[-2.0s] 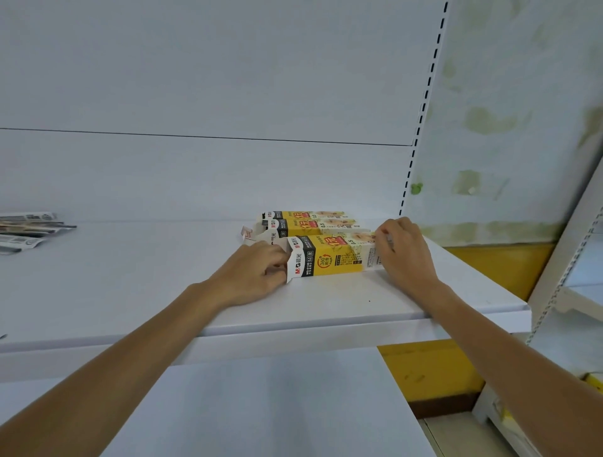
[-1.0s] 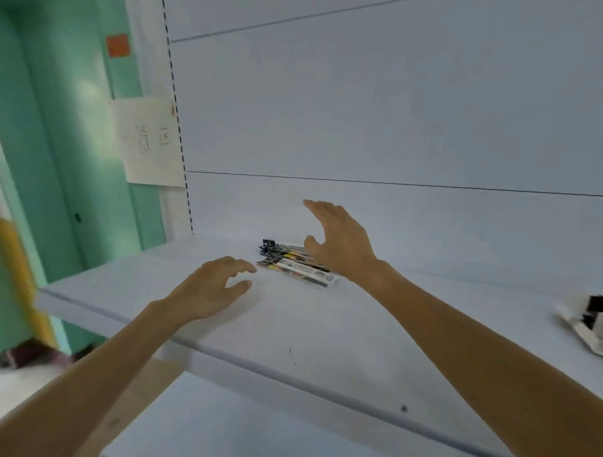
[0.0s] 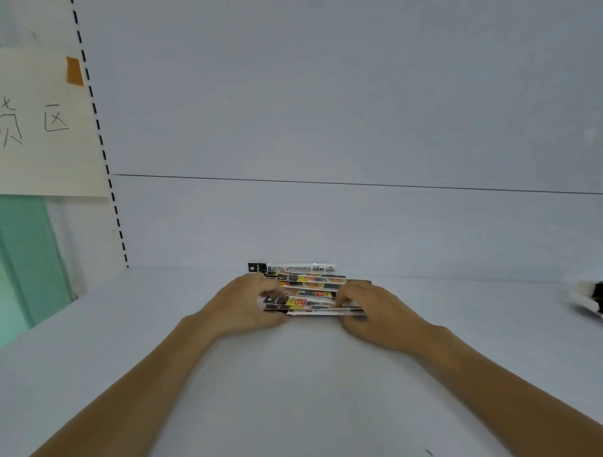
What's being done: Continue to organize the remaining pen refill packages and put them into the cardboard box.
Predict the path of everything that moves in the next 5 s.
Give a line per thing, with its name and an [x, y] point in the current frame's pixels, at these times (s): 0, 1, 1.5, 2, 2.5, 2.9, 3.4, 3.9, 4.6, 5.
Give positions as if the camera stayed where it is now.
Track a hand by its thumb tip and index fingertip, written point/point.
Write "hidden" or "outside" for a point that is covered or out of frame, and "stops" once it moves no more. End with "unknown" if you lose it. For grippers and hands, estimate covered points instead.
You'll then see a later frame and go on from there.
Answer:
bunch of pen refill packages: [311, 304] [338, 280] [498, 280] outside outside outside outside hidden hidden hidden
left hand: [291, 316]/[289, 296] [333, 280]/[329, 279] [543, 276]/[506, 287] outside outside outside outside outside outside outside
right hand: [343, 311]/[335, 301] [378, 264]/[386, 291] [598, 245]/[569, 249] outside outside outside outside outside outside outside

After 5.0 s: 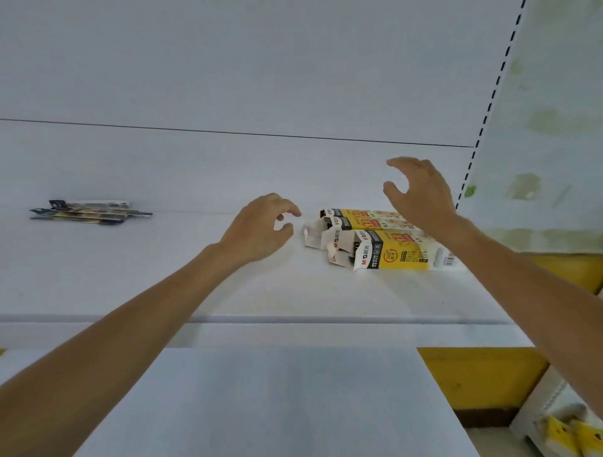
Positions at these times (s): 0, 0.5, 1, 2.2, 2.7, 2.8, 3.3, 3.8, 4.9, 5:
bunch of pen refill packages: [85, 216] [85, 216] [101, 221] [111, 225] [110, 219] [105, 213] [121, 227] [197, 224] [312, 239] [311, 237]
left hand: [290, 222]/[299, 214] [11, 247]/[26, 234] outside/[8, 215] [25, 211]/[27, 197] [40, 210]/[53, 187] [43, 204]/[55, 178] [72, 214]/[81, 205] [167, 206]/[173, 207] [328, 232]/[322, 240] [326, 229]/[322, 237]
right hand: [388, 179]/[389, 157] [117, 195]/[108, 163] [86, 219]/[97, 211] [76, 223]/[81, 215] [30, 219]/[41, 205] [21, 202]/[51, 187] [77, 205]/[86, 228] [190, 198]/[195, 205] [427, 229]/[422, 236] [427, 229]/[423, 235]

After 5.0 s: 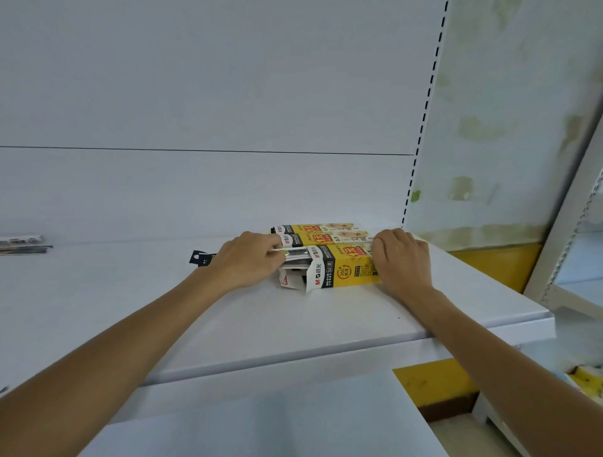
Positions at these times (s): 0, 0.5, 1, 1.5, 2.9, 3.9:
bunch of pen refill packages: [267, 257] [285, 267] [266, 278] [302, 271] hidden hidden
pen refill package: [19, 240] [19, 240] [19, 240] [19, 240] [19, 240] [20, 263]
left hand: [279, 250]/[275, 259] [305, 259]/[306, 262] [232, 267]/[232, 281] [287, 257]/[291, 251] outside outside
right hand: [381, 241]/[378, 246] [380, 241]/[378, 245] [383, 244]/[379, 250] [388, 244]/[381, 254] outside outside

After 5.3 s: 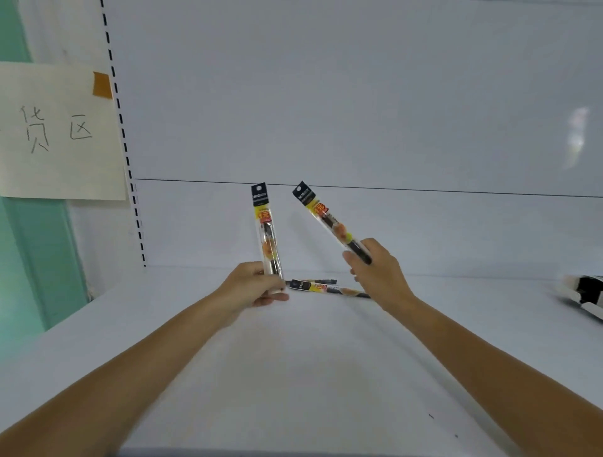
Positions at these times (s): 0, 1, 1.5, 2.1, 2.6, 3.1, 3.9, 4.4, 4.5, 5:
pen refill package: [268, 237] [412, 286] outside outside outside outside outside hidden hidden hidden
pen refill package: [332, 223] [439, 280] outside outside outside outside outside hidden hidden hidden
left hand: [285, 283]/[283, 282] [433, 290]/[423, 287] outside outside outside outside outside outside [541, 316]/[545, 316] [251, 293]/[252, 287]
right hand: [345, 250]/[349, 255] [443, 276]/[435, 272] outside outside outside outside outside outside [591, 259]/[574, 234] [348, 286]/[343, 272]

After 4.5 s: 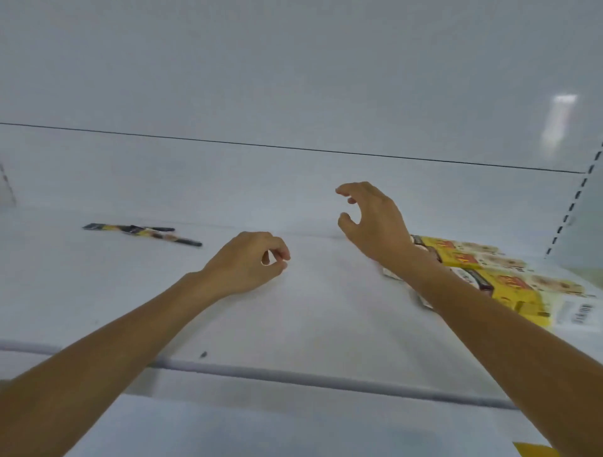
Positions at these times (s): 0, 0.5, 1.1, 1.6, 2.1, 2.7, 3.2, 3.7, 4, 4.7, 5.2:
yellow pen refill cardboard box: [523, 300] [523, 300] [523, 300] [523, 300] [523, 300] [523, 300] [523, 300] [472, 292] [471, 292] stops
pen refill package: [162, 236] [162, 236] [186, 229] [171, 251] [189, 253] [304, 246] [403, 251] [361, 262] [368, 273] [393, 273] [407, 273]
pen refill package: [124, 228] [124, 228] [167, 249] [154, 256] [188, 255] [304, 249] [402, 254] [361, 265] [369, 276] [394, 275] [407, 275]
left hand: [285, 261]/[290, 261] [61, 231]/[65, 227] [96, 241]/[109, 228] [81, 227]/[93, 212] [144, 239]/[128, 247] [280, 243]/[274, 247] [432, 252]/[413, 249] [395, 261]/[382, 272] [408, 272]/[390, 277] [423, 275]/[414, 281] [448, 280]/[450, 274]
right hand: [343, 211]/[338, 188] [157, 232]/[166, 221] [145, 218]/[146, 211] [118, 251]/[127, 242] [136, 256]/[157, 246] [296, 225]/[303, 239] [458, 227]/[455, 237] [532, 265]/[527, 272] [542, 268]/[529, 279] stops

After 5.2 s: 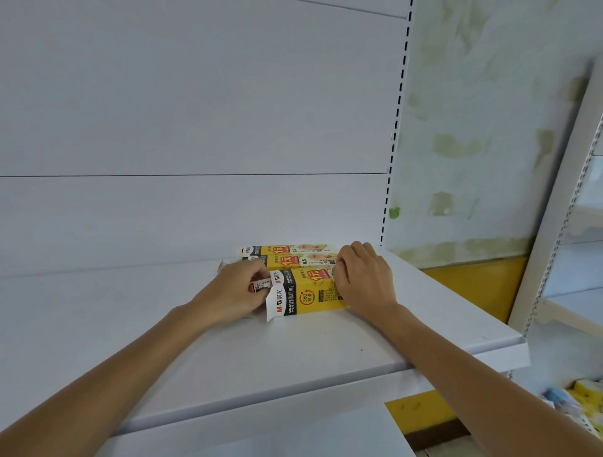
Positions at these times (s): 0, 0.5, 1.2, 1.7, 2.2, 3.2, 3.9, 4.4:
yellow pen refill cardboard box: [311, 290] [310, 291] [307, 290] [306, 292] [294, 296] [303, 259] stops
pen refill package: [262, 284] [249, 285] [258, 290] hidden hidden hidden hidden hidden
pen refill package: [262, 285] [249, 288] [258, 292] hidden hidden hidden hidden hidden
left hand: [271, 285]/[273, 280] [247, 290]/[242, 288] [262, 287]/[262, 291] [270, 288]/[287, 280] [232, 301]/[242, 295] [310, 214]/[296, 181] [315, 219]/[294, 180] [320, 223]/[293, 168]
right hand: [342, 260]/[346, 271] [343, 260]/[346, 270] [341, 261]/[342, 270] [339, 260]/[341, 271] [296, 278]/[318, 278] [305, 212]/[317, 178] [312, 229]/[322, 183] [309, 231]/[325, 177]

